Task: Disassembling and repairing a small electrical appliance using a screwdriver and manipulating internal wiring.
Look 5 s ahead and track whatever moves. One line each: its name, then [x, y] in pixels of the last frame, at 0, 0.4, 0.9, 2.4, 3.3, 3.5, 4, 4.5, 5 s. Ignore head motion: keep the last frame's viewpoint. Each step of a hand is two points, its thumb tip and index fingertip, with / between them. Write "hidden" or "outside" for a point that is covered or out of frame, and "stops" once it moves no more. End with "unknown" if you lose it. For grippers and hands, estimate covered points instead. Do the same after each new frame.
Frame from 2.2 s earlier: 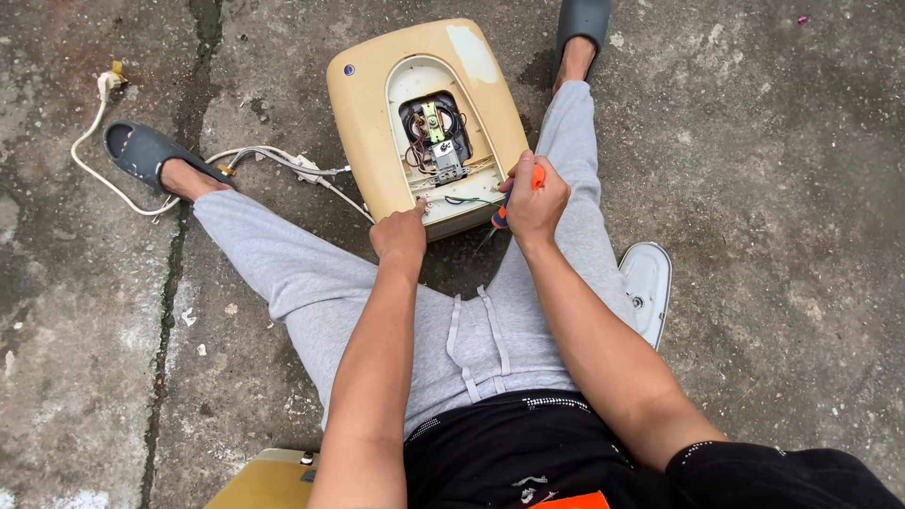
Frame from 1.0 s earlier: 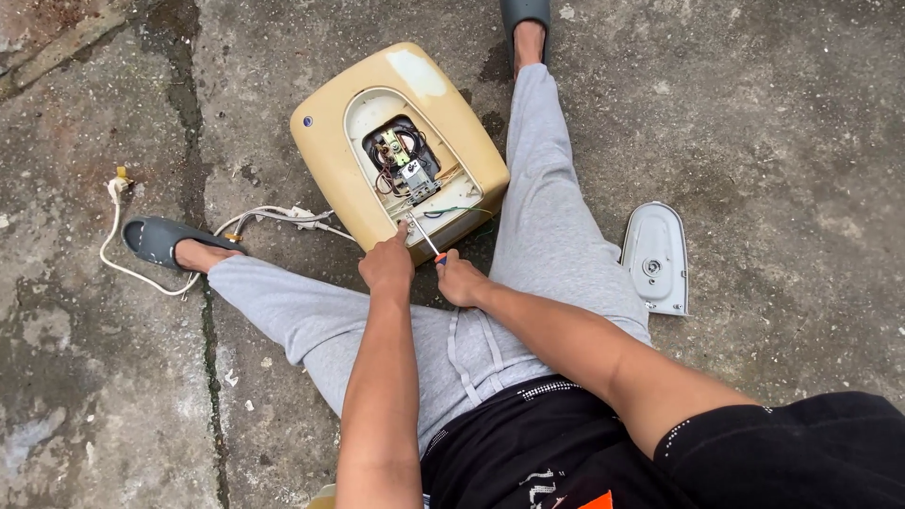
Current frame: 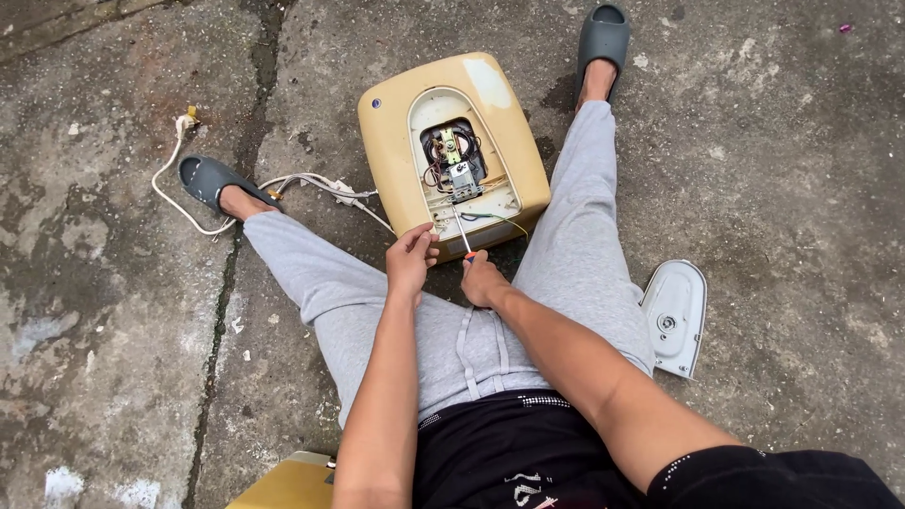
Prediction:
orange and blue screwdriver: [470, 253] [473, 251] [495, 249] [464, 256] stops
left hand: [425, 237]/[428, 225] [418, 243]/[418, 235] [424, 250]/[421, 244] [435, 203]/[438, 193] [436, 201]/[437, 185] [435, 206]/[434, 190] [441, 205]/[443, 194] stops
right hand: [468, 259]/[478, 266] [471, 256]/[481, 262] [490, 255]/[503, 261] [463, 261]/[472, 268] [462, 262]/[471, 269] [464, 262]/[473, 268] [463, 261]/[471, 268] stops

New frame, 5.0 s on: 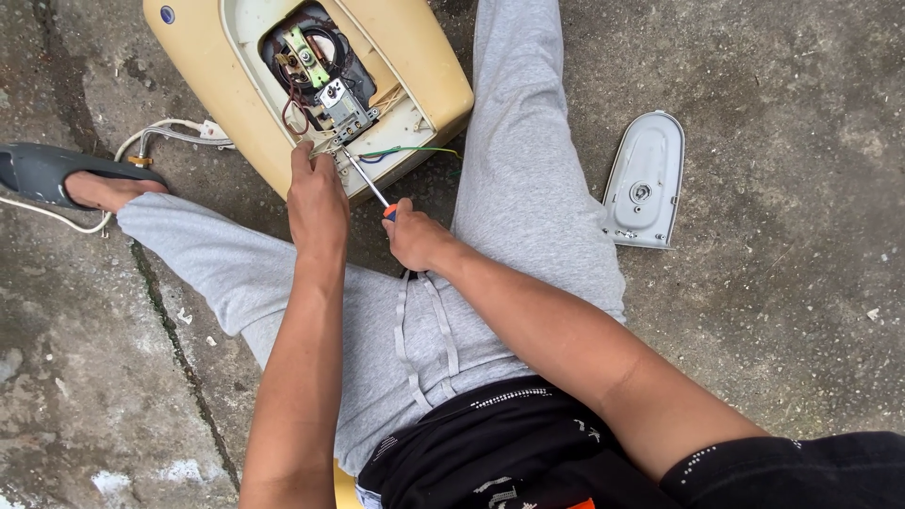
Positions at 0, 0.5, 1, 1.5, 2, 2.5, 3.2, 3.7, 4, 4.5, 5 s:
orange and blue screwdriver: [389, 209] [388, 211] [389, 211] [387, 212] [389, 213] [389, 214] [389, 214] [388, 213] [389, 212] [389, 212] [384, 147]
left hand: [327, 168]/[332, 165] [328, 166]/[328, 166] [328, 174]/[332, 167] [331, 179]/[330, 162] [333, 182]/[334, 164] stops
right hand: [388, 220]/[403, 220] [387, 223]/[401, 223] [388, 224]/[401, 224] [387, 224]/[400, 224] [388, 226]/[401, 226] [388, 227]/[401, 225] [390, 227]/[402, 225] [391, 227]/[403, 225] [392, 227]/[403, 225] [392, 224]/[404, 224] [397, 182]/[401, 150]

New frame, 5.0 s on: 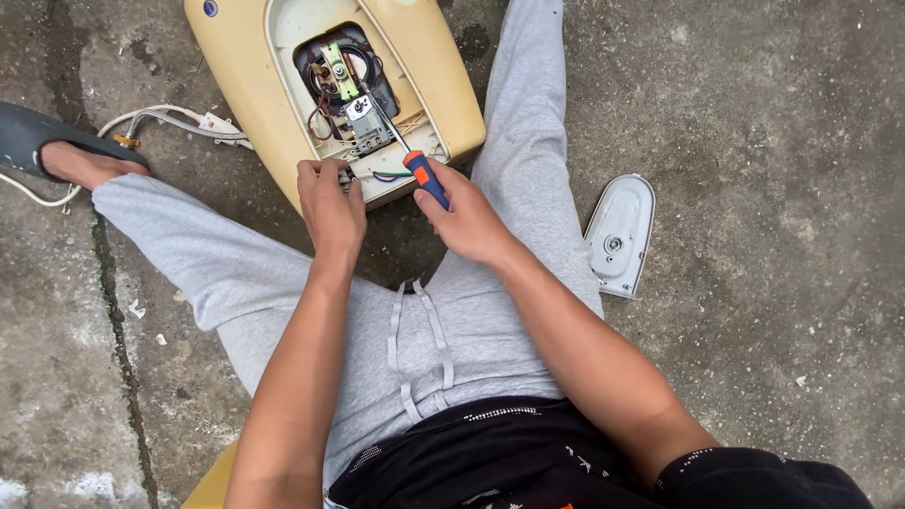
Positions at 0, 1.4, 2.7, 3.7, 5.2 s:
orange and blue screwdriver: [414, 161] [420, 132] [378, 132] [366, 130] [338, 139]
left hand: [355, 185]/[346, 167] [437, 197]/[417, 147] [435, 192]/[413, 145] [429, 195]/[418, 145] [427, 199]/[412, 143]
right hand: [422, 195]/[427, 168] [421, 128]/[443, 104] [371, 135]/[386, 108] [359, 130]/[370, 107] [334, 139]/[332, 117]

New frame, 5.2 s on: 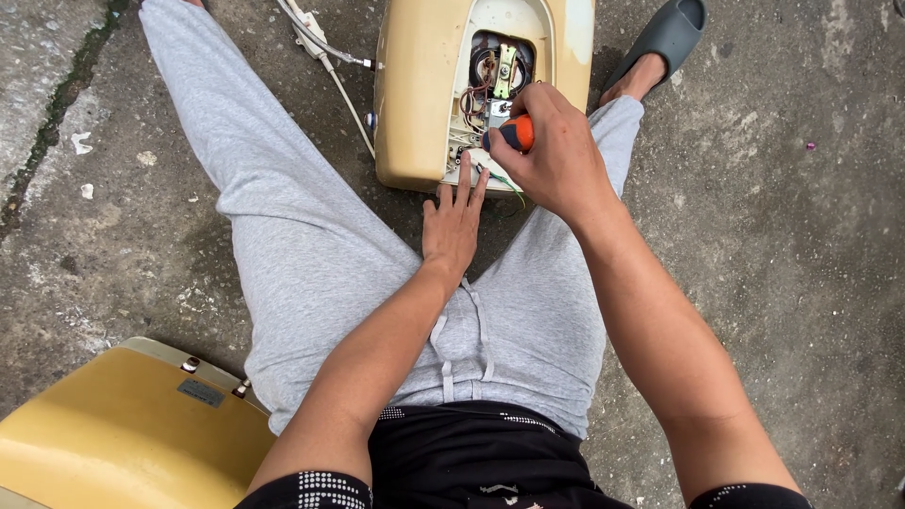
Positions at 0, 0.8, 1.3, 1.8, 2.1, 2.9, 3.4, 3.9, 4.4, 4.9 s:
orange and blue screwdriver: [505, 137] [509, 133] [507, 124] [500, 119] [511, 111] [508, 110] [493, 99] [500, 100] [502, 99] [486, 104]
left hand: [462, 217]/[483, 165] [459, 217]/[479, 162] [459, 214]/[480, 161] [458, 213]/[481, 159] [457, 206]/[481, 157] [464, 208]/[489, 160] [469, 205]/[484, 159] [475, 205]/[485, 159] [470, 204]/[482, 157] [461, 207]/[476, 156]
right hand: [499, 135]/[518, 119] [508, 140]/[523, 111] [507, 119]/[531, 95] [506, 121]/[520, 72] [507, 88]/[548, 79] [508, 126]/[509, 78] [497, 95]/[505, 78] [493, 97]/[524, 91] [496, 103]/[522, 74] [478, 101]/[515, 84]

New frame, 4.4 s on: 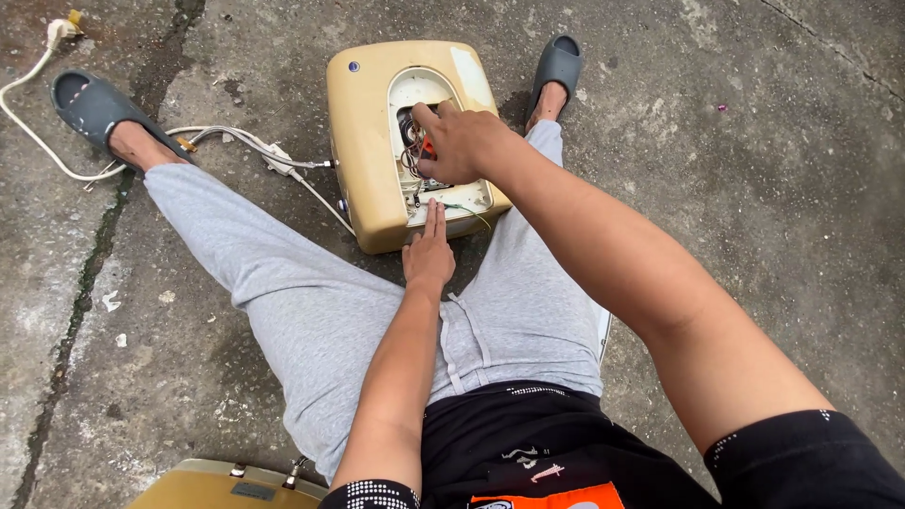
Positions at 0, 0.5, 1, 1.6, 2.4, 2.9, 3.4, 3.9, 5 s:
right hand: [423, 154]/[435, 129] [410, 159]/[433, 138] [416, 161]/[431, 133] [419, 168]/[429, 132] [408, 154]/[442, 133] [431, 168]/[435, 136] [413, 166]/[435, 135] [409, 153]/[441, 141] [424, 135]/[447, 146]

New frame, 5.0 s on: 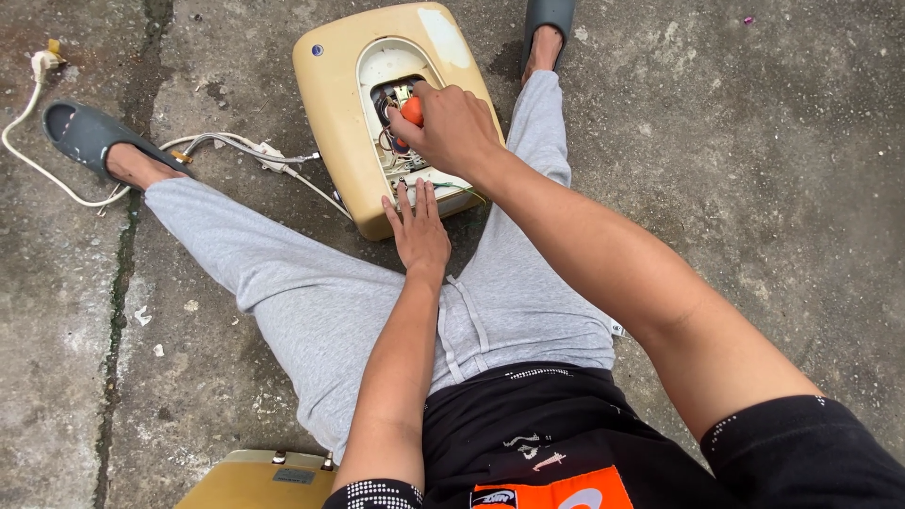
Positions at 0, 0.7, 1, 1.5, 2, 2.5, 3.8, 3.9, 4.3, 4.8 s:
orange and blue screwdriver: [407, 123] [421, 141] [425, 145] [447, 145] [405, 149] [399, 151] [404, 152] [409, 158] [415, 151] [407, 141]
left hand: [437, 224]/[426, 185] [437, 223]/[425, 184] [437, 223]/[424, 185] [436, 224]/[423, 185] [431, 220]/[418, 183] [435, 218]/[425, 185] [418, 166]/[394, 142] [418, 173]/[390, 141] [428, 162]/[397, 136] [421, 159]/[399, 137]
right hand: [391, 116]/[421, 124] [410, 134]/[432, 136] [415, 134]/[439, 140] [449, 118]/[470, 142] [398, 152]/[418, 145] [397, 156]/[406, 144] [409, 156]/[417, 139] [419, 156]/[407, 124] [418, 151]/[406, 131] [406, 147]/[394, 123]

